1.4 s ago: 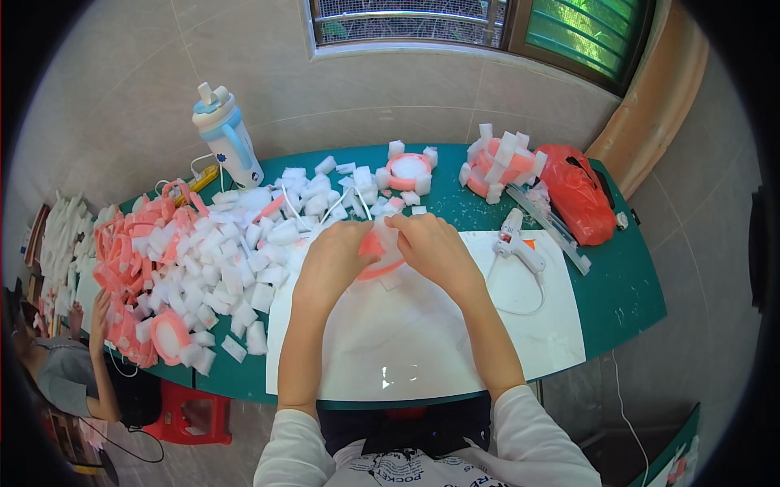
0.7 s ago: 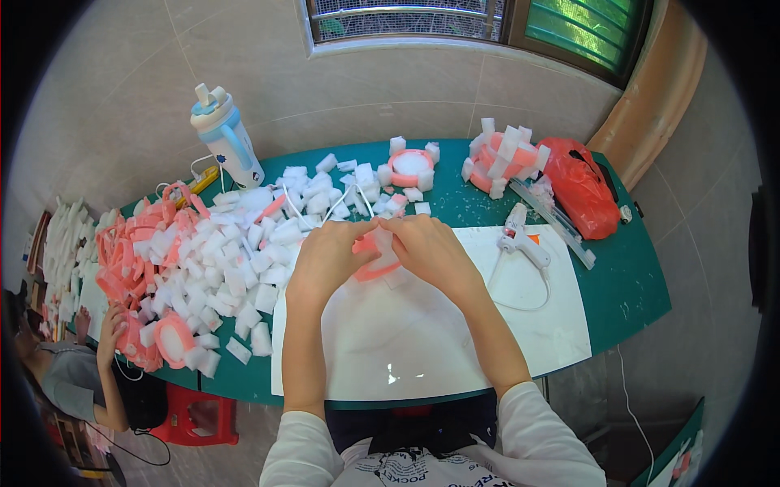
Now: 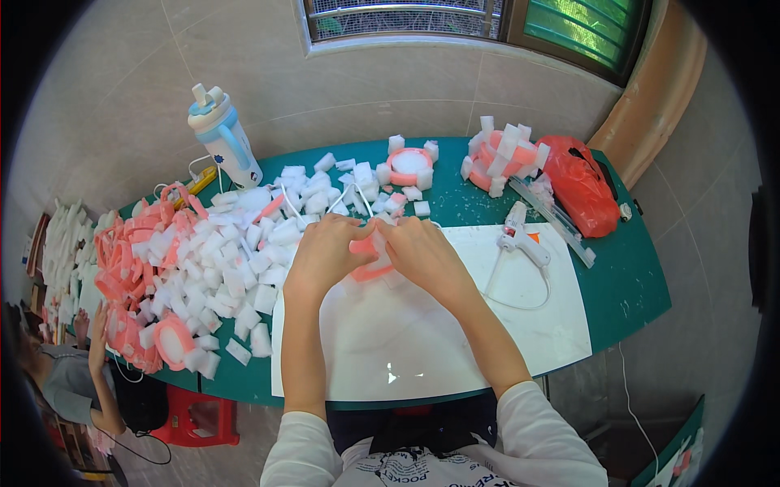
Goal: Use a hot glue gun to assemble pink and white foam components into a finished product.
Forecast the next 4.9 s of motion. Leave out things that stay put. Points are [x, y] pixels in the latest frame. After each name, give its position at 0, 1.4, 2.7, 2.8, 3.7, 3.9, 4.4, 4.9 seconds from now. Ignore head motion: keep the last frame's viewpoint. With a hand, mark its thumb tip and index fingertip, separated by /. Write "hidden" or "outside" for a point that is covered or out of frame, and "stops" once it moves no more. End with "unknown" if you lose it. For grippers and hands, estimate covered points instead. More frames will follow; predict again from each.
pink foam ring with white blocks: [370, 253] [326, 164] [403, 156] stops
pink foam ring with white blocks: [173, 342] [173, 342] [173, 342] [173, 342] [168, 324] [162, 319] [354, 248] [410, 254]
left hand: [370, 259]/[370, 230] [297, 176]/[280, 168] [262, 217]/[246, 200] [209, 260]/[193, 247] [156, 342]/[162, 343] [146, 335]/[143, 334] [328, 246]/[313, 228] [401, 251]/[388, 232]
right hand: [393, 242]/[383, 229] [512, 174]/[506, 154] [468, 212]/[461, 205] [448, 225]/[441, 218] [458, 308]/[445, 302] [483, 307]/[475, 302] [527, 258]/[532, 231] [529, 249]/[534, 233]

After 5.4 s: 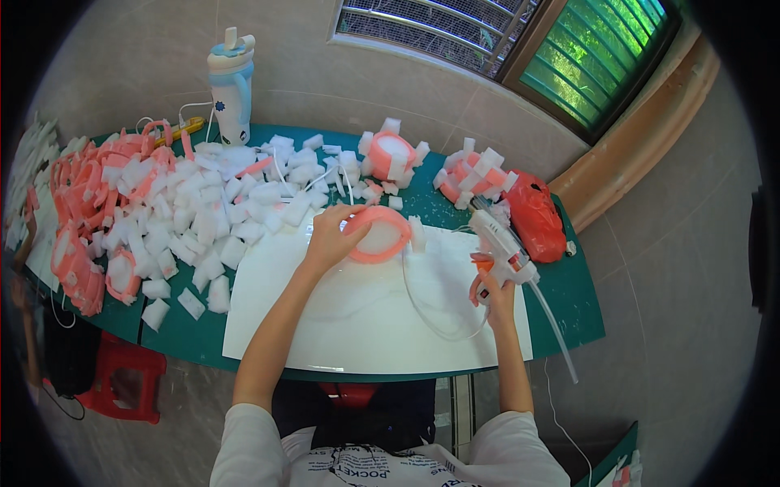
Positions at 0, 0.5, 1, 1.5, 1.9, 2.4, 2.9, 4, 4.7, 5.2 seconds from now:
white hot glue gun: [501, 246] [443, 256] [433, 251] [448, 248] [470, 251] [469, 251] [461, 250] [442, 246] [433, 251] [434, 253]
left hand: [369, 228]/[363, 209] [377, 240]/[371, 222] [379, 242]/[369, 223] [368, 233]/[361, 216] unknown
right hand: [481, 271]/[477, 265] [429, 287]/[424, 279] [420, 282]/[413, 278] [419, 288]/[421, 268] [435, 299]/[440, 268] [438, 298]/[442, 265] [428, 281]/[430, 266] [411, 268]/[407, 256] [415, 280]/[412, 278] [419, 282]/[419, 286]

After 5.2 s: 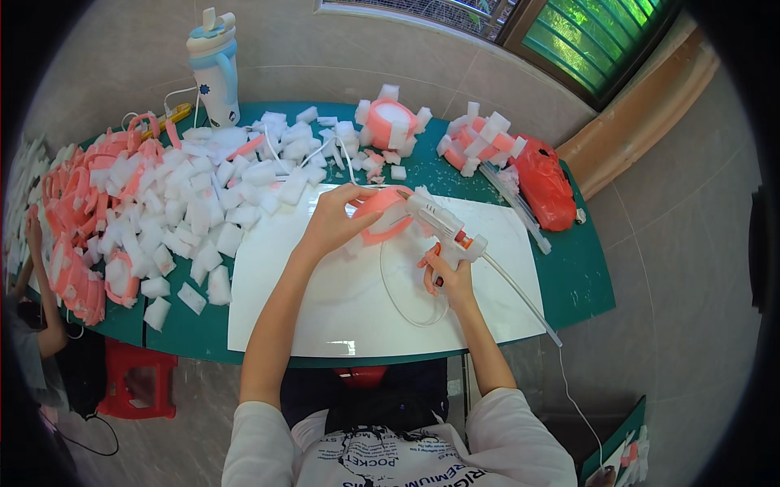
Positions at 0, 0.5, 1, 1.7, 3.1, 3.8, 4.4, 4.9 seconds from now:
white hot glue gun: [442, 225] [444, 226] [443, 226] [445, 228] [493, 217] stops
small white foam block: hidden hidden hidden hidden hidden [193, 220] [227, 150] [413, 190]
right hand: [427, 256]/[427, 260] [428, 257]/[426, 256] [431, 256]/[428, 252] [432, 254]/[432, 265] [523, 214]/[520, 203] [217, 225]/[202, 228] [242, 166]/[230, 141] [415, 205]/[418, 187]

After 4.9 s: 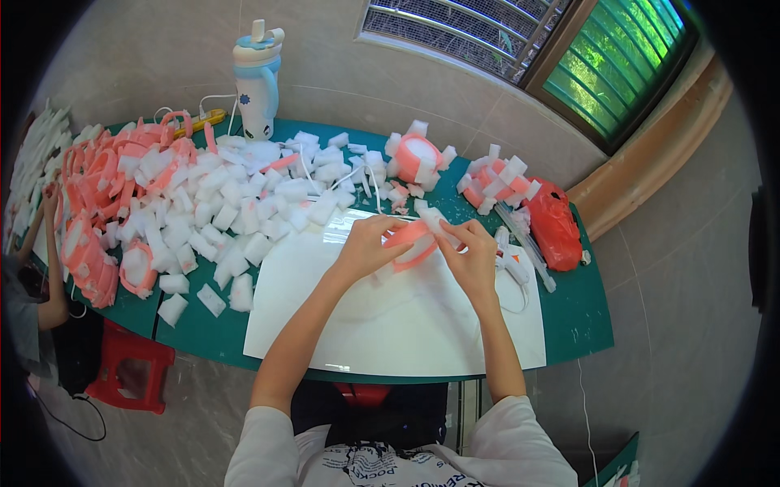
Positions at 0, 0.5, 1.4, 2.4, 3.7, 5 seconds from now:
small white foam block: [438, 224] [431, 230] [422, 230] [427, 234] [424, 241] [429, 234]
right hand: [438, 238]/[442, 221] [433, 242]/[435, 226] [428, 246]/[427, 230] [427, 252]/[430, 237] [429, 256]/[419, 236] [428, 246]/[425, 230]

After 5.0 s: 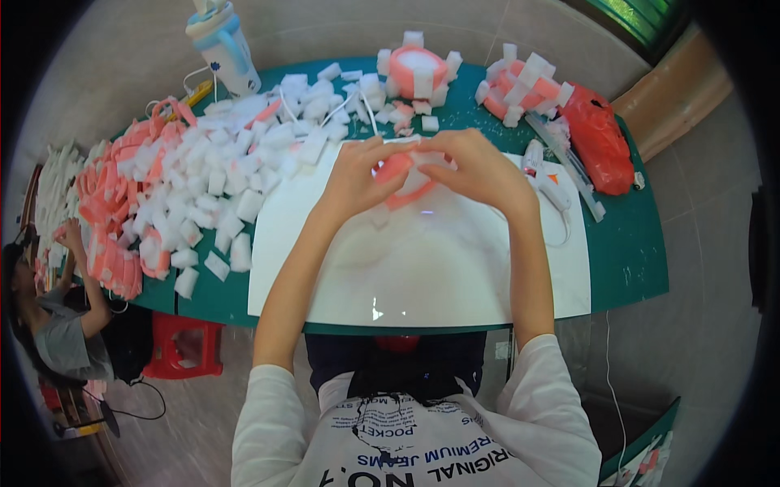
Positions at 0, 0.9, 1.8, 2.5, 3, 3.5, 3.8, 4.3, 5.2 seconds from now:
right hand: [426, 174]/[422, 154] [315, 326]/[298, 293] [317, 335]/[308, 313] [312, 196]/[316, 179] [298, 169]/[312, 150] [296, 168]/[317, 153] [292, 172]/[311, 157] [324, 275]/[320, 252] [577, 263]/[591, 266]

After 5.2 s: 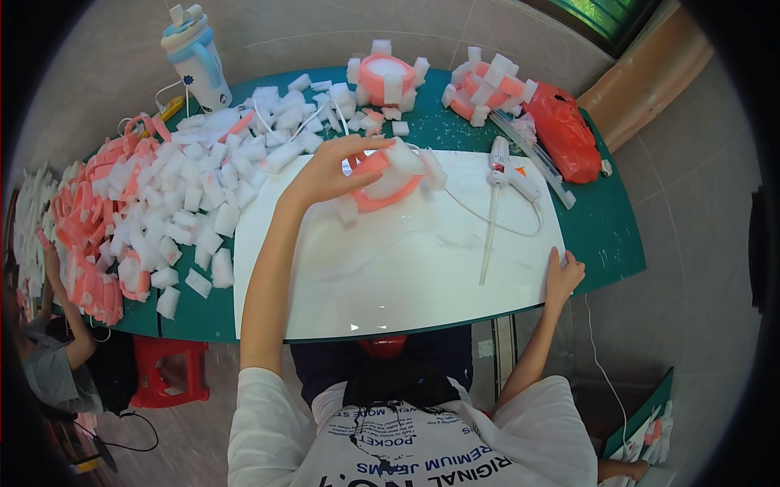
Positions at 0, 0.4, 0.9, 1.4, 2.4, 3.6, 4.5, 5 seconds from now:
small white foam block: [403, 159] [397, 166] [393, 170] [396, 169] [397, 169] [395, 170] [392, 175] [392, 176]
right hand: [554, 250]/[567, 252] [560, 223]/[565, 202] [481, 460]/outside [461, 467]/outside outside [372, 409]/[354, 405] [383, 187]/[395, 157] [382, 188]/[394, 157]

